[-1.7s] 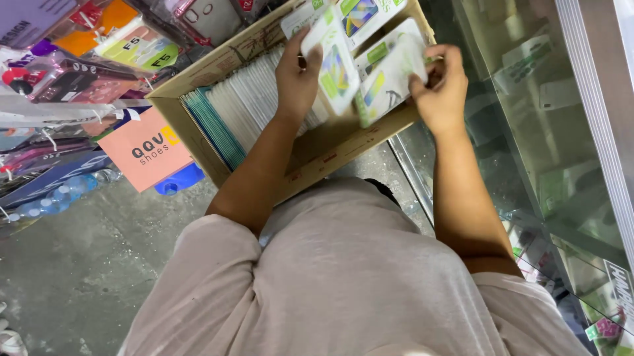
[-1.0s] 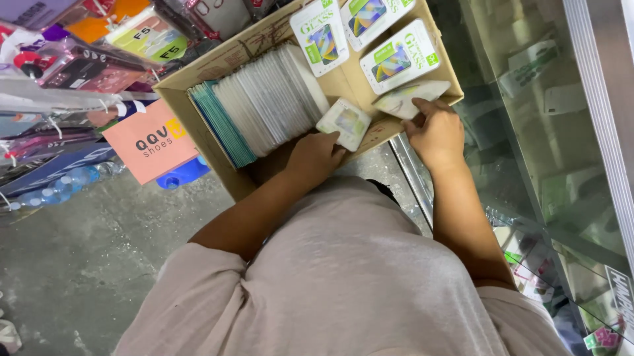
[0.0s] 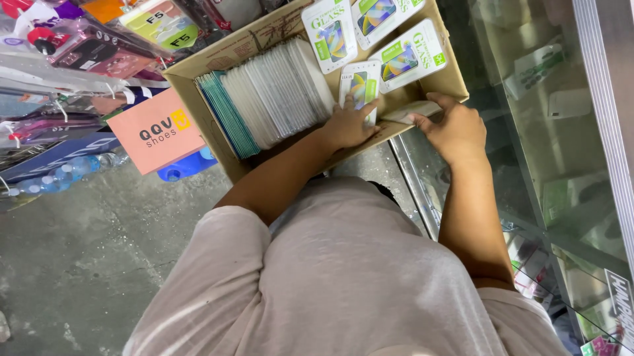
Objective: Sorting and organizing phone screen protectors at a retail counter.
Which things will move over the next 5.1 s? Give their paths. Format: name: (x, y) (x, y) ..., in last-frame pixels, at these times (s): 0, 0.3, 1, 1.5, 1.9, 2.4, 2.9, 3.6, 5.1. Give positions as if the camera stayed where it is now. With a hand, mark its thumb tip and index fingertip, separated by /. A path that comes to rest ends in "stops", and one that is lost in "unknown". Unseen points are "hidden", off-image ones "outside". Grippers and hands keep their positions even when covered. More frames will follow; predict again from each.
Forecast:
green-edged screen protector packs: (411, 112) (414, 111) (421, 109) (411, 111) (408, 129) stops
white screen protector pack: (359, 89) (361, 88) (366, 114) (357, 122) (340, 144) stops
bunch of assorted tempered glass packs: hidden hidden hidden hidden hidden (302, 84) (299, 76) (404, 66) outside
left hand: (378, 131)/(378, 100) (382, 128)/(372, 83) (395, 128)/(365, 130) (381, 136)/(343, 128) (308, 151)/(288, 122) (305, 165)/(294, 126) (309, 163)/(296, 124) (349, 131)/(345, 74) outside
right hand: (410, 119)/(430, 98) (417, 117)/(432, 103) (427, 111)/(435, 106) (423, 105)/(432, 95) (296, 111)/(313, 75) (302, 115)/(320, 59) (300, 119)/(287, 78) (435, 120)/(446, 49) outside

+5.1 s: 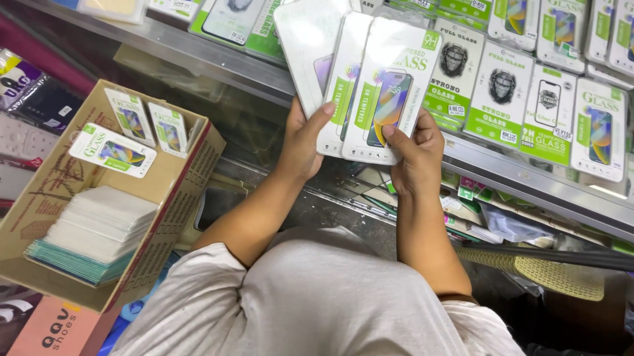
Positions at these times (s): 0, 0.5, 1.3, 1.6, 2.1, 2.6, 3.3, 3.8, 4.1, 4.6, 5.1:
bunch of assorted tempered glass packs: (315, 59) (305, 50) (309, 72) (212, 94) (120, 114) (83, 34) (79, 8) (138, 42) (82, 61) (58, 97) (96, 91)
white 9H tempered glass packs: (391, 91) (506, 79) (401, 100) (389, 103) (259, 99) (256, 94) (259, 84) (257, 79) (213, 84) outside outside
tempered glass packs labelled RME C53: (347, 87) (355, 78) (349, 102) (262, 110) (175, 120) (142, 40) (150, 17) (194, 76) (155, 75) (125, 92) (153, 87)
left hand: (329, 106)/(325, 82) (324, 97)/(316, 71) (333, 128)/(323, 100) (246, 139)/(240, 115) (159, 152)/(167, 129) (117, 70)/(141, 46) (134, 54)/(156, 25) (166, 104)/(190, 75) (142, 115)/(164, 80) (115, 133)/(122, 103) (137, 118)/(147, 100)
right hand: (387, 127)/(399, 107) (486, 116)/(511, 88) (393, 133)/(409, 110) (383, 133)/(416, 96) (276, 125)/(270, 89) (267, 124)/(269, 87) (269, 115)/(273, 77) (273, 129)/(268, 82) (247, 122)/(258, 73) outside outside

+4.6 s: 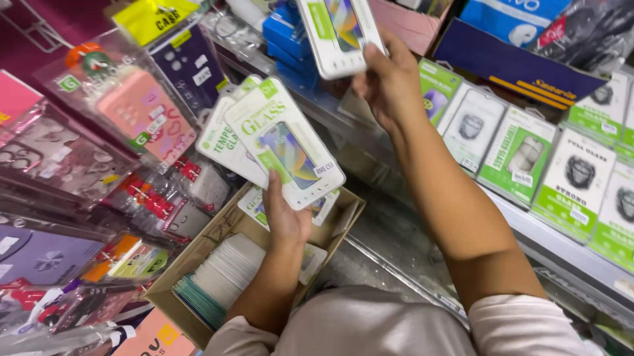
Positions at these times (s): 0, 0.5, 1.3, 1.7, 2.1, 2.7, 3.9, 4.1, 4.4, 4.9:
bunch of assorted tempered glass packs: (236, 138) (256, 135) (366, 148) (411, 164) (436, 161) (448, 172) (447, 167) (447, 167) (440, 166) (428, 168)
white 9H tempered glass packs: (340, 20) (311, 6) hidden hidden hidden hidden hidden hidden hidden hidden
tempered glass packs labelled RME C53: (284, 143) (300, 140) (531, 175) (526, 199) (504, 213) (605, 235) (545, 233) (536, 232) (543, 222) (528, 225)
left hand: (270, 176)/(275, 150) (284, 165)/(288, 148) (351, 166)/(366, 151) (399, 183)/(408, 163) (452, 214)/(437, 178) (427, 188)/(434, 173) (456, 215)/(440, 182) (460, 216)/(443, 182) (461, 211)/(443, 179) (426, 205)/(437, 189)
right hand: (370, 45)/(365, 27) (358, 25)/(366, 17) (521, 212)/(540, 205) (525, 234)/(542, 219) (500, 236)/(522, 220) (582, 257)/(606, 236) (528, 255)/(537, 231) (520, 256)/(525, 231) (542, 243)/(545, 220) (528, 245)/(532, 218)

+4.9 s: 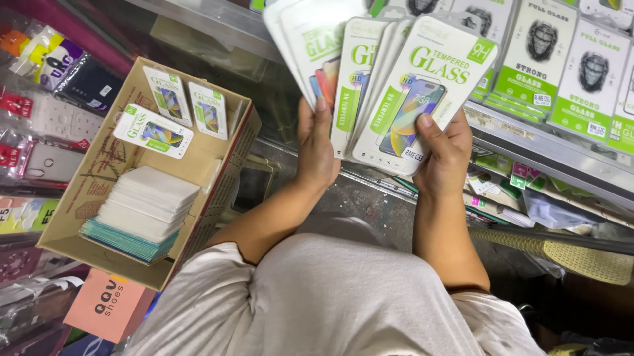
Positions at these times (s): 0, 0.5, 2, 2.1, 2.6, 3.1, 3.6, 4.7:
bunch of assorted tempered glass packs: (315, 57) (269, 68) (180, 121) (177, 115) (219, 100) (292, 63) (328, 52) (424, 36)
tempered glass packs labelled RME C53: (423, 97) (458, 73) (200, 116) (202, 125) (282, 112) (378, 90) (545, 49) (552, 75)
left hand: (320, 101)/(334, 82) (257, 100)/(252, 76) (202, 143)/(204, 125) (192, 143)/(202, 121) (236, 129)/(238, 109) (301, 101)/(308, 78) (307, 72)/(316, 46) (386, 58)/(408, 32)
right hand: (423, 118)/(428, 90) (477, 89)/(487, 56) (236, 126)/(223, 85) (241, 134)/(238, 100) (293, 132)/(292, 114) (363, 118)/(367, 96) (489, 87)/(515, 64) (503, 129)/(533, 102)

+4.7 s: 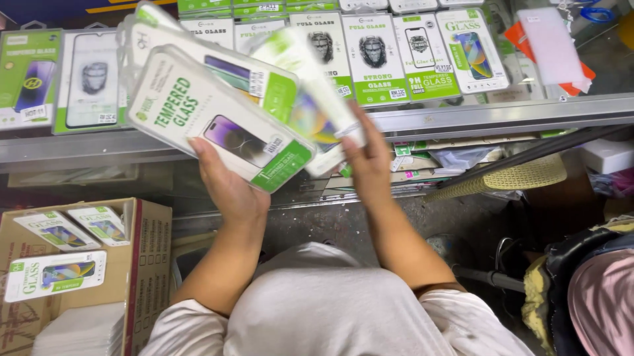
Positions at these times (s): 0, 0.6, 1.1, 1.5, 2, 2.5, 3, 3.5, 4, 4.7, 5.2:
bunch of assorted tempered glass packs: (220, 107) (333, 108) (299, 96) (247, 99) (184, 134) (200, 140) (181, 146) (176, 158) (166, 174) (183, 295) (135, 304)
tempered glass packs labelled RME C53: (312, 104) (547, 34) (520, 41) (527, 42) hidden hidden hidden hidden hidden hidden hidden
left hand: (191, 144)/(210, 107) (304, 116)/(328, 100) (278, 114)/(295, 92) (256, 119)/(249, 100) (190, 152)/(203, 127) (184, 159)/(199, 138) (196, 176)/(204, 158) (190, 195)/(138, 173) (211, 210)/(178, 191) (192, 331)/(178, 322) outside
right hand: (344, 139)/(354, 105) (564, 63)/(590, 38) (513, 60)/(539, 30) (320, 138)/(319, 124) (276, 151)/(273, 138) (318, 130)/(316, 117) (302, 150)/(303, 132) (322, 136)/(323, 114) (274, 176)/(275, 163) (187, 295)/(170, 282) (140, 297)/(124, 292)

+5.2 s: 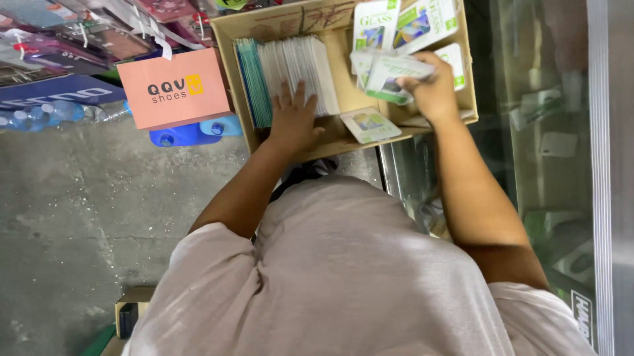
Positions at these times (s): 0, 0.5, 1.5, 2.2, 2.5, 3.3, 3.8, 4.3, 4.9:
bunch of assorted tempered glass packs: (388, 75) (362, 69) (371, 57) stops
stack of white tempered glass packs: hidden hidden (318, 70) (322, 62) (357, 45) outside outside outside outside
single white tempered glass pack: hidden hidden hidden hidden (355, 47) outside outside outside outside
left hand: (320, 129)/(311, 92) (321, 144)/(315, 112) (318, 142)/(307, 101) (320, 139)/(317, 104) (338, 87)/(301, 54) (579, 196)/(604, 149) outside outside outside
right hand: (399, 81)/(407, 62) (367, 63)/(376, 41) (317, 96)/(335, 54) (325, 92)/(342, 35) (369, 76)/(407, 11) (623, 219)/outside outside outside outside

